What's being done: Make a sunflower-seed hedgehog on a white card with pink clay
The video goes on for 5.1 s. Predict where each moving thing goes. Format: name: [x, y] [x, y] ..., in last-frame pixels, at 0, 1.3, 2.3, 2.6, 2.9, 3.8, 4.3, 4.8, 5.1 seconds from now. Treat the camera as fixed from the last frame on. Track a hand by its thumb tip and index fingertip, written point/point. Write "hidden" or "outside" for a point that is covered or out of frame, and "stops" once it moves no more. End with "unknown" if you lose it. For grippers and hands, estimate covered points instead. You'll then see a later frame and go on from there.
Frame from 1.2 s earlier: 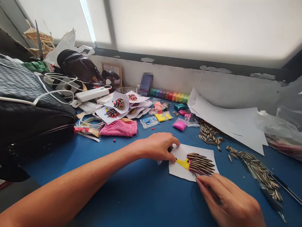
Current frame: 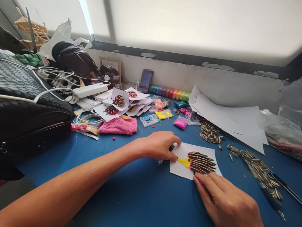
small clear bag of black clay: [171, 148] [171, 148] [170, 148] [170, 148] [171, 141] [206, 166] [209, 165] [206, 165] [205, 168]
left hand: [177, 161]/[180, 148] [176, 161]/[180, 148] [176, 161]/[180, 148] [177, 161]/[180, 148] [185, 152]/[185, 140] [216, 165]/[216, 157] [213, 172]/[211, 157] [204, 171]/[213, 160] [205, 173]/[215, 162]
right hand: [199, 180]/[196, 176] [201, 187]/[194, 174] [198, 194]/[194, 174] [200, 191]/[194, 174] [223, 182]/[216, 179] [214, 179]/[209, 186] [227, 172]/[232, 181] [220, 175]/[208, 168] [213, 178]/[199, 168]

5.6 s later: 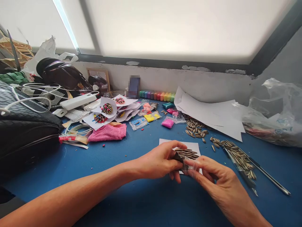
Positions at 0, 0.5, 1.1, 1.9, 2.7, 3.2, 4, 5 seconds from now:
small clear bag of black clay: [184, 161] [183, 159] [187, 155] [186, 158] [165, 131] [161, 128] [179, 132] [191, 157]
tiny black clay piece: hidden hidden hidden hidden [212, 154] [208, 155] [208, 147] hidden
left hand: [186, 166]/[191, 152] [188, 165]/[188, 151] [190, 160]/[189, 145] [189, 168]/[191, 152] [159, 129]/[164, 121] [169, 144]/[174, 143] [182, 131]/[180, 132] [192, 161]/[196, 151]
right hand: [187, 170]/[180, 163] [188, 167]/[182, 165] [196, 166]/[194, 170] [192, 166]/[190, 167] [217, 153]/[212, 154] [209, 154]/[204, 153] [209, 147]/[204, 146] [200, 162]/[196, 160]

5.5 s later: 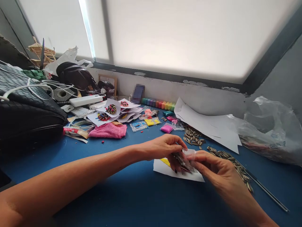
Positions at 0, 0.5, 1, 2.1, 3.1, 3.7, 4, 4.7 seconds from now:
left hand: [191, 150]/[187, 152] [186, 164]/[190, 152] [192, 154]/[184, 156] [182, 162]/[191, 151] [191, 148]/[185, 147] [184, 163]/[190, 147] [183, 165]/[193, 147] [181, 168]/[193, 150]
right hand: [190, 161]/[186, 161] [191, 157]/[188, 157] [192, 156]/[189, 159] [191, 158]/[190, 160] [193, 156]/[192, 161] [190, 161]/[183, 159] [188, 164]/[184, 169] [189, 165]/[183, 167]

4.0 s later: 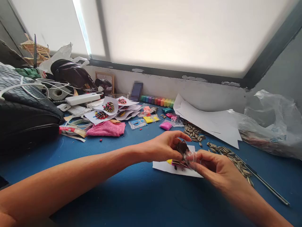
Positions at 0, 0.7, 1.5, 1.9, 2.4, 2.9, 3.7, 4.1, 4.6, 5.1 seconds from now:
small clear bag of black clay: [186, 153] [185, 154] [184, 147] [185, 151] [185, 148] [175, 131] [161, 128] stops
tiny black clay piece: hidden hidden hidden hidden hidden [200, 150] [209, 146] [207, 150] [200, 156] [195, 156]
left hand: [183, 161]/[193, 143] [181, 165]/[192, 146] [179, 154]/[188, 140] [183, 157]/[190, 141] [181, 155]/[188, 139] [175, 136]/[175, 126] [174, 142]/[178, 140] [173, 140]/[176, 144] [170, 141]/[175, 146] [175, 134]/[180, 136]
right hand: [187, 160]/[184, 165] [189, 162]/[183, 164] [196, 155]/[194, 156] [189, 158]/[184, 155] [191, 156]/[192, 160] [198, 149]/[194, 148] [210, 148]/[206, 147] [205, 152]/[207, 156] [196, 156]/[201, 160] [193, 155]/[195, 157]

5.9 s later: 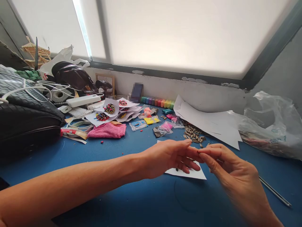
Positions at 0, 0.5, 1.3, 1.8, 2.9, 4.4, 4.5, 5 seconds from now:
tiny black clay piece: [198, 153] [197, 155] [196, 157] [199, 161] [196, 157] [185, 170] [186, 172] [186, 169]
left hand: [195, 141]/[209, 158] [195, 143]/[209, 159] [200, 146]/[211, 163] [210, 162]/[197, 166] [201, 149]/[190, 154] [167, 142]/[167, 143] stops
right hand: [201, 154]/[198, 154] [198, 154]/[200, 151] [196, 156]/[197, 145] [195, 158]/[194, 147] [197, 158]/[199, 166] [186, 169]/[190, 178] [188, 172]/[189, 178] [189, 171]/[188, 174]

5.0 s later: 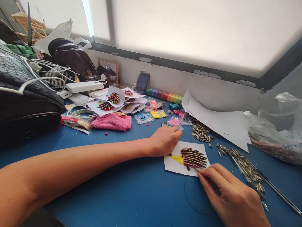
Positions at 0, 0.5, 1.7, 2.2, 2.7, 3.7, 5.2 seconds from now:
right hand: [203, 174]/[199, 176] [200, 173]/[197, 174] [199, 173]/[195, 172] [205, 178]/[196, 172] [206, 184]/[196, 173] [222, 172]/[213, 172] [201, 182]/[192, 169]

